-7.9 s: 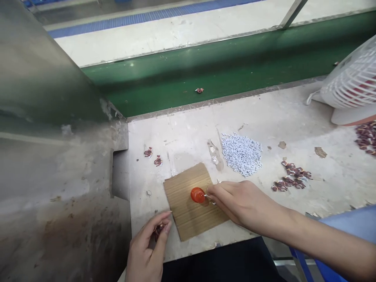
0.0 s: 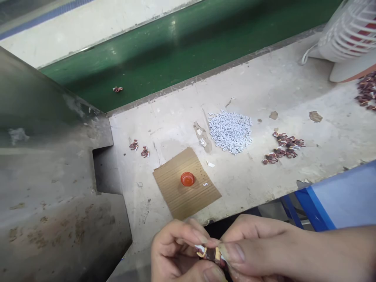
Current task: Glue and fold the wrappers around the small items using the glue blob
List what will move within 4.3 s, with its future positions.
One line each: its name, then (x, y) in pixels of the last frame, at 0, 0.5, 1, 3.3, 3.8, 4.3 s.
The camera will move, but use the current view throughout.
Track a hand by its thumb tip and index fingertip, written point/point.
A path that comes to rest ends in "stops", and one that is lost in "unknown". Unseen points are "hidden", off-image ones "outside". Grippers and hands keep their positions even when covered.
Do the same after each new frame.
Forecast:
small maroon toy figure: (210, 254) (208, 257) (207, 255) hidden (177, 252) (190, 269)
tiny white plastic piece: hidden hidden hidden hidden (188, 236) (203, 266)
right hand: (213, 246)/outside (211, 246)/(265, 281) (222, 250)/(269, 279) unknown

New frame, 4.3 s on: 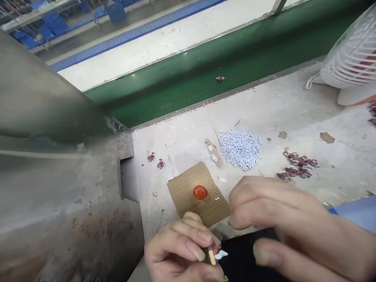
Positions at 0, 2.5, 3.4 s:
small maroon toy figure: (211, 256) (180, 239) (186, 225)
left hand: outside/(199, 257) (179, 238)/(174, 235) (176, 221)/(183, 225)

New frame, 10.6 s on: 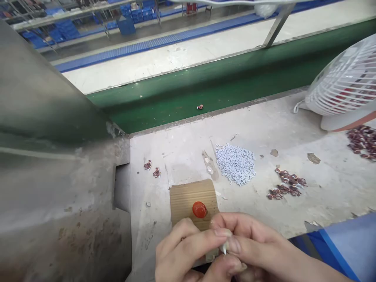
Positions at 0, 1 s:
right hand: (221, 243)/(220, 246) (219, 257)/(217, 265)

